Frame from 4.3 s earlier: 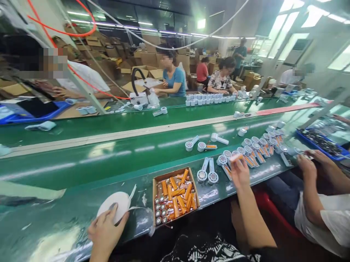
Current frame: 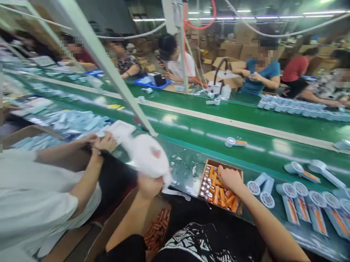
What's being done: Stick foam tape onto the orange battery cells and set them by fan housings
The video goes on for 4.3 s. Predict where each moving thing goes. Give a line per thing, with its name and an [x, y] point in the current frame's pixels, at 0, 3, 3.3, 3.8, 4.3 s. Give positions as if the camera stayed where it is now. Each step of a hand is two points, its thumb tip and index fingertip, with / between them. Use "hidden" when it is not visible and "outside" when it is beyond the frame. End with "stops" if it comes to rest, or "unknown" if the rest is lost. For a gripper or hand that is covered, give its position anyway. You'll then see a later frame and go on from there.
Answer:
white foam tape roll: [149, 156] hidden [175, 165] stops
orange battery cell: hidden [300, 247] [302, 225] [292, 215] [284, 206]
light blue fan housing: [256, 184] [256, 184] [256, 184] [267, 179] [231, 147]
right hand: [217, 175]/[219, 172] [310, 256]/[304, 237] [310, 230]/[308, 219] unknown

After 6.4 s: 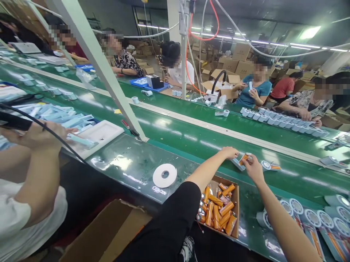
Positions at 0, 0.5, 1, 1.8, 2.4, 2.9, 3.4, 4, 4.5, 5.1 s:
white foam tape roll: [165, 175] [165, 175] [165, 175] [167, 173] [166, 177] [178, 181] [192, 190] [200, 187] [189, 187] [172, 175]
orange battery cell: [244, 159] [239, 161] [243, 161] [249, 165] [255, 169] stops
orange battery cell: hidden hidden hidden hidden hidden hidden [228, 187] [230, 184] [315, 186] outside
light blue fan housing: [237, 162] [240, 161] [243, 162] [241, 157] [269, 170] stops
light blue fan housing: [264, 218] [264, 218] [264, 218] [264, 218] [264, 218] [264, 218] [264, 218] [264, 218] [264, 218] [275, 215]
left hand: [238, 158]/[236, 155] [243, 162]/[239, 158] [236, 159]/[235, 158] [180, 172]/[179, 169] [173, 187]/[175, 180] [178, 193]/[183, 186] [182, 198]/[198, 197] [198, 197]/[211, 194] [192, 203]/[200, 193] [279, 238]/[269, 212]
right hand: [242, 158]/[244, 154] [244, 161]/[246, 156] [245, 165]/[245, 163] [244, 164]/[243, 163] [179, 244]/[181, 246] [209, 188]/[209, 187] [222, 189]/[227, 187] [230, 189]/[236, 182] [305, 188]/[324, 185] outside

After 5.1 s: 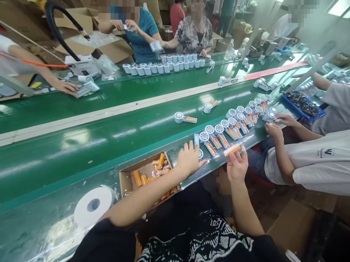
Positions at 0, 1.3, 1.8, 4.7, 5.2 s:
orange battery cell: [234, 150] [142, 130] hidden [164, 132] [164, 132]
orange battery cell: hidden hidden hidden [140, 165] [157, 257]
light blue fan housing: [198, 148] [146, 133] [148, 134] [157, 131] [157, 131]
left hand: [203, 160]/[195, 149] [149, 132]/[146, 131] [152, 129]/[149, 126] unknown
right hand: [230, 152]/[238, 144] [150, 131]/[150, 127] [157, 132]/[156, 131] [140, 171]/[134, 161] [152, 257]/[151, 255]

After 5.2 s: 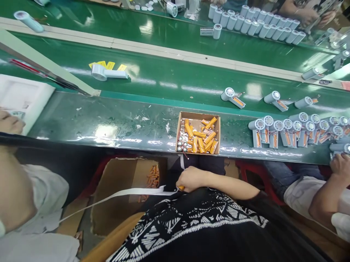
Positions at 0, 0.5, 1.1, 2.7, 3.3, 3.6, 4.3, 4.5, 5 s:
white foam tape roll: hidden hidden [195, 140] [124, 120] stops
orange battery cell: [181, 188] [197, 154] [208, 144] hidden [236, 119] [232, 120] [221, 99] [220, 101] [223, 102]
light blue fan housing: [108, 72] [108, 72] [108, 72] [130, 79] [204, 99] [207, 100] [212, 103] [214, 102] [216, 100]
right hand: [179, 186]/[177, 184] [203, 160]/[194, 152] [207, 149]/[210, 144] unknown

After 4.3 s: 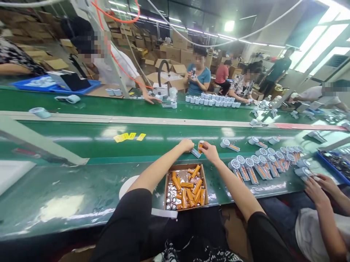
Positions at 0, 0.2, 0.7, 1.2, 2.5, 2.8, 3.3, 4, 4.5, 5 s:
orange battery cell: [201, 147] [200, 148] [203, 148] hidden hidden hidden [223, 145] stops
light blue fan housing: [194, 151] [196, 151] [196, 149] [197, 147] [216, 141] stops
yellow label: hidden hidden hidden hidden [141, 137] [141, 137] [146, 135] [159, 132] [220, 168] [214, 175]
left hand: [193, 152]/[192, 148] [194, 151]/[193, 147] [197, 147]/[196, 145] [201, 146]/[199, 144] unknown
right hand: [199, 149]/[198, 144] [198, 149]/[197, 145] [200, 150]/[200, 147] [195, 152]/[198, 150] [217, 180]/[216, 173] [216, 178]/[215, 172] [216, 176]/[215, 173] [216, 176]/[215, 175] [226, 178]/[224, 174] [215, 178]/[214, 173]

